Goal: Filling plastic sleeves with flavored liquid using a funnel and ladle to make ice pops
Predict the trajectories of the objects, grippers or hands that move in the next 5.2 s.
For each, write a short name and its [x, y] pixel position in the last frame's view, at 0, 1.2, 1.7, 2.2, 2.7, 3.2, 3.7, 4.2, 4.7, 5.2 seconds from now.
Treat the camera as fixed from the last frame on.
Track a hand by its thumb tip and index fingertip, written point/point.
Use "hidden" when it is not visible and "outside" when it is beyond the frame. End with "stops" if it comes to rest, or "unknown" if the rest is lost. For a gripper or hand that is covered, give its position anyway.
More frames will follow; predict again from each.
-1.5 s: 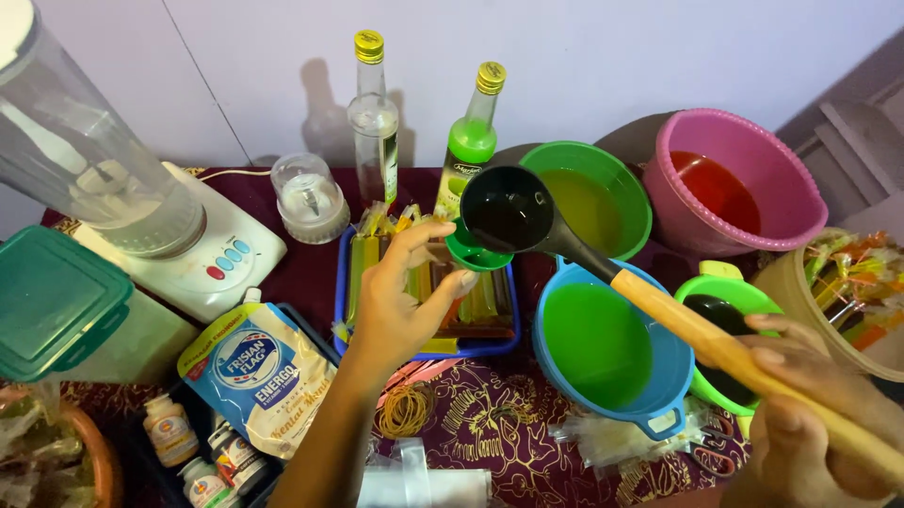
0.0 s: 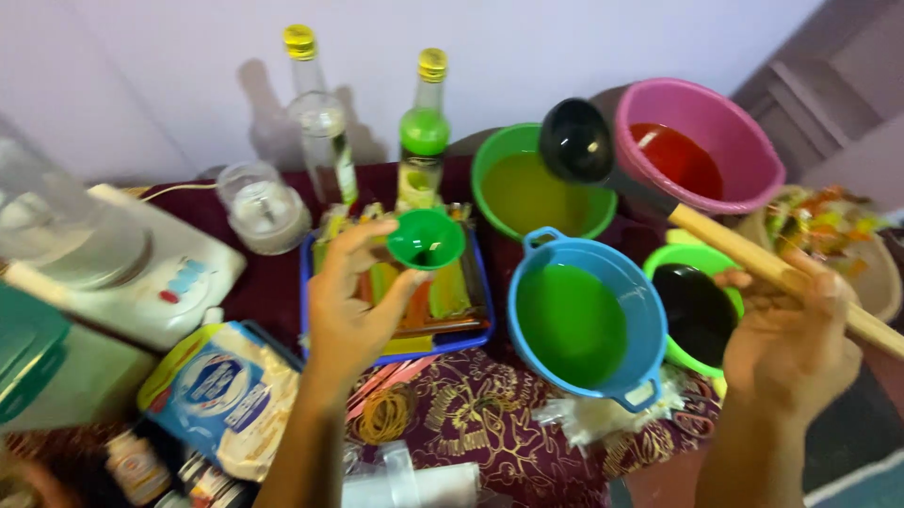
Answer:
black ladle with wooden handle: [713, 233] [692, 256] [595, 321] [560, 322] stops
small green funnel: [425, 240] [404, 239] [397, 234] [413, 241] [431, 251] [465, 272] [496, 327] [440, 376] [451, 374] [451, 374]
plastic sleeve of orange-red liquid: [418, 299] [412, 301] [410, 299] [412, 308] [414, 323] [429, 348] [415, 332] [447, 334] [553, 338] [658, 281]
left hand: [424, 281]/[388, 225] [412, 280]/[372, 226] [410, 278]/[368, 223] [417, 286]/[380, 230] [425, 298]/[392, 238] [444, 316]/[426, 256] [430, 299]/[431, 284] [450, 309]/[442, 294] [555, 305]/[564, 291] [658, 235]/[662, 226]
right hand: [828, 282]/[796, 257] [677, 304]/[683, 296] [588, 377]/[591, 381] [566, 406]/[546, 370] [621, 407]/[600, 344] [483, 331]/[478, 303] [509, 371]/[502, 357] [462, 408]/[456, 390] [570, 317]/[574, 294] [674, 242]/[684, 229]

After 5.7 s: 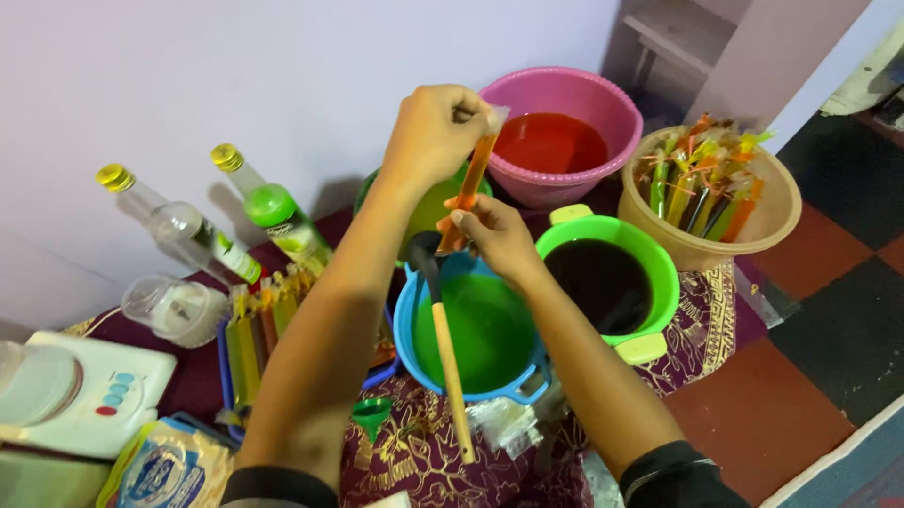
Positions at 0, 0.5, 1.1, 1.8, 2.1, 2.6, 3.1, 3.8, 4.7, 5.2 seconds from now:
plastic sleeve of orange-red liquid: [470, 179] [501, 157] [493, 158] [346, 320] [285, 422] outside outside [188, 420] [184, 376] [197, 381]
left hand: [495, 118]/[484, 128] [522, 114]/[524, 118] [506, 99]/[515, 97] [339, 260]/[338, 250] [249, 413]/[248, 398] outside/[217, 496] [180, 484]/[176, 476] [192, 396]/[177, 387] [168, 388]/[199, 404] [193, 405]/[214, 420]
right hand: [459, 217]/[449, 207] [467, 183]/[462, 185] [462, 201]/[462, 195] [364, 271]/[355, 267] [281, 381]/[277, 383] [231, 484]/[224, 487] [201, 456]/[196, 458] [184, 379]/[183, 384] [178, 386]/[184, 392] [188, 389]/[185, 394]

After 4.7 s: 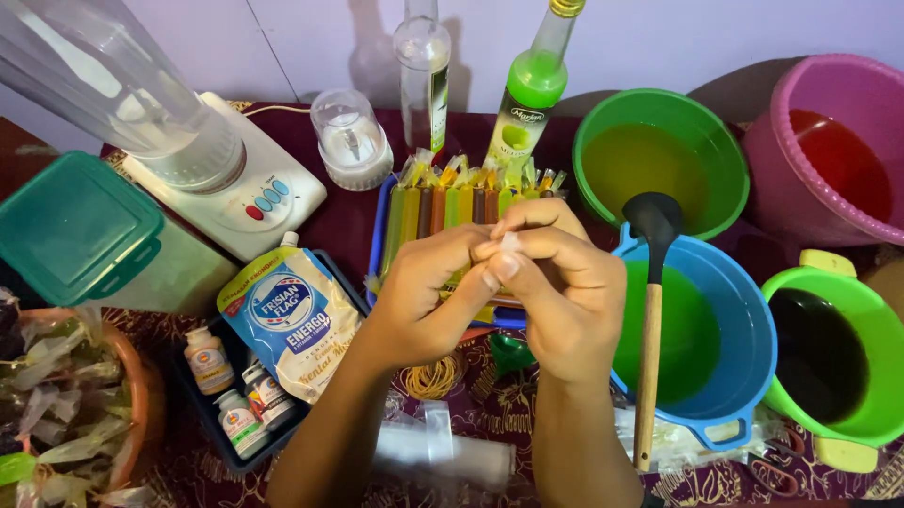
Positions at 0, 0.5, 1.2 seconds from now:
left hand: [499, 258]/[508, 291] [495, 287]/[501, 313] [489, 277]/[503, 268]
right hand: [496, 259]/[485, 265] [510, 269]/[493, 270] [484, 283]/[481, 241]

